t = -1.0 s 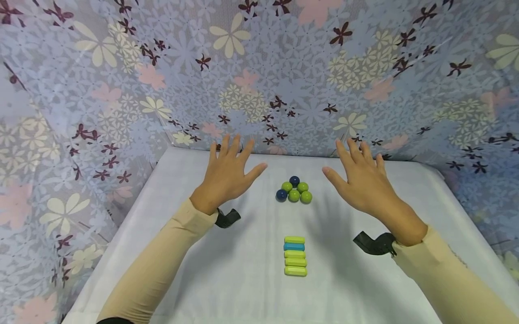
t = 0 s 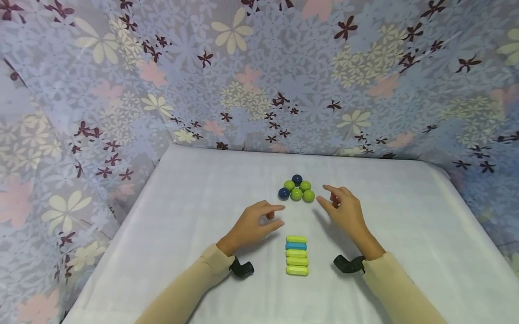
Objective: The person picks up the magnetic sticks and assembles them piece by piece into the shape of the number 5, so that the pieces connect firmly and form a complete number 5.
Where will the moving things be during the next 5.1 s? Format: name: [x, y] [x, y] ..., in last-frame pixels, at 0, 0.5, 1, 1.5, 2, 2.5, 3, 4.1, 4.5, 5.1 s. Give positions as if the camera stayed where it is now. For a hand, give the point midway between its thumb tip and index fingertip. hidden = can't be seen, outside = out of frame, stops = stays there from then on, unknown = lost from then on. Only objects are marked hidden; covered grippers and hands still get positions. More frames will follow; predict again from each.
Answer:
lime green magnetic stick: [297, 238] [297, 238] [298, 239] [295, 234] [291, 224] [293, 226] stops
green magnetic ball: [308, 195] [308, 195] [310, 195] [311, 200] [312, 219] [310, 229] [310, 229] [311, 225] stops
left hand: [290, 215] [297, 235] [298, 237] [295, 231] [292, 223] [294, 224] [294, 225] [286, 192] [290, 192] [289, 195]
right hand: [326, 191] [317, 195] [315, 195] [317, 199] [319, 218] [317, 229] [316, 229] [317, 224] stops

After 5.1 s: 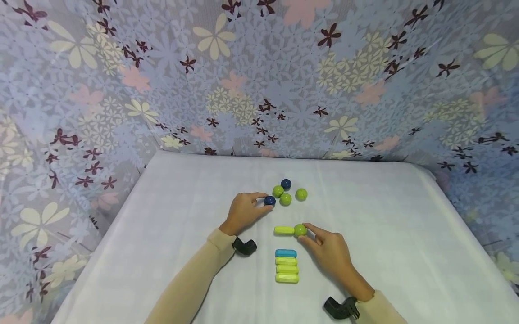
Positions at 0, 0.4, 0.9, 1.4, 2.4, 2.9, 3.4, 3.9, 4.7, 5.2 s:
lime green magnetic stick: [284, 230] [284, 230] [286, 224] [285, 221] [286, 214] stops
green magnetic ball: [300, 230] [301, 230] [301, 224] [301, 221] stops
dark blue magnetic ball: [270, 202] [266, 211] [264, 219] [266, 218] [270, 213] stops
left hand: [277, 201] [273, 210] [272, 220] [273, 219] [277, 212] [277, 211] [277, 211] [277, 217] [287, 251] [287, 252]
right hand: [307, 229] [308, 229] [309, 224] [308, 220] [308, 214] stops

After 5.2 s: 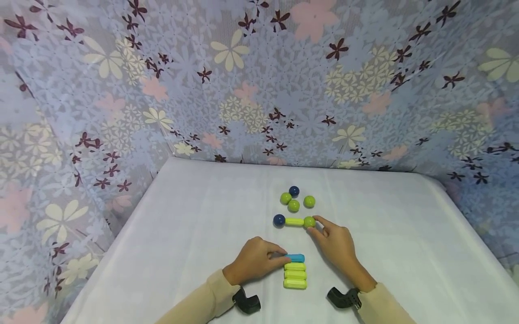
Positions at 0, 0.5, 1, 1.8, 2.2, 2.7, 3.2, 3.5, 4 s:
blue magnetic stick: [294, 257] [287, 246] [274, 235] [276, 231] stops
left hand: [295, 257] [290, 247] [278, 237] [281, 238] [284, 239] [284, 214] stops
right hand: [317, 222] [317, 221] [316, 222] [316, 221] [315, 221] [316, 221] [315, 220] [319, 212] [316, 199]

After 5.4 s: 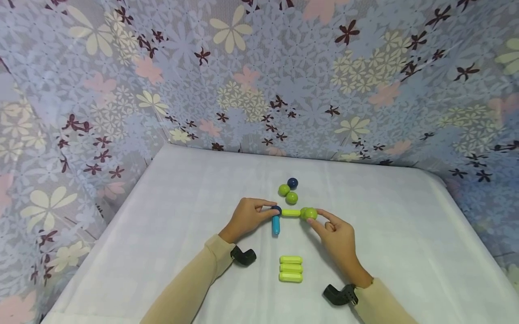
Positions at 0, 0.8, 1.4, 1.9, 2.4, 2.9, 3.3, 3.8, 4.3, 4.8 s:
lime green magnetic stick: [291, 260] [291, 260] [291, 260] [291, 260] [291, 260] [291, 260] [291, 260] [292, 262] [292, 260] [296, 250]
green magnetic ball: [311, 214] [283, 239] [279, 242] stops
left hand: [284, 208] [284, 206] [284, 207] [285, 207] [285, 207] [284, 206] [282, 216] [281, 241] stops
right hand: [317, 214] [289, 239] [285, 240] [282, 241] [282, 240] [284, 240] [302, 250] [303, 259] [302, 260] [305, 251]

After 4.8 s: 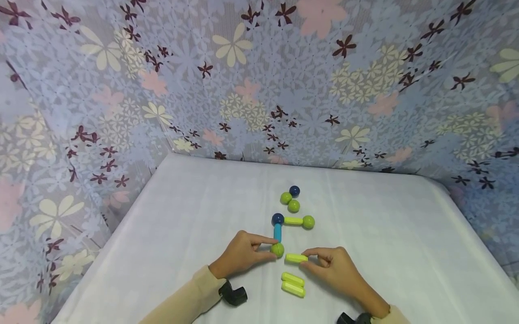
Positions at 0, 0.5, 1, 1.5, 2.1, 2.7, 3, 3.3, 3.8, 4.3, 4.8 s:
green magnetic ball: [294, 206] [294, 206] [294, 206] [294, 206] [294, 206] [292, 206] [293, 207] [300, 203] [313, 225] [312, 254] [310, 254]
right hand: [306, 259] [305, 254] [304, 251] [305, 244] [314, 205] [300, 204] [300, 204] [307, 202] [320, 224] [318, 252] [315, 253]

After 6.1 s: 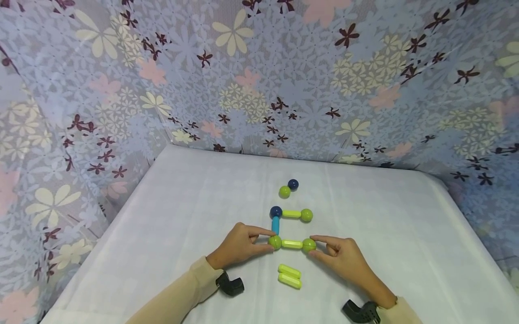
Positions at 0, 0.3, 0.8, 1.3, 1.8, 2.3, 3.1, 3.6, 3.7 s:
lime green magnetic stick: [289, 272] [289, 272] [289, 272] [289, 271] [295, 265] [312, 266] stops
right hand: [314, 244] [315, 243] [301, 265] [299, 273] [304, 270] [320, 273] [316, 269] [323, 236] [319, 237]

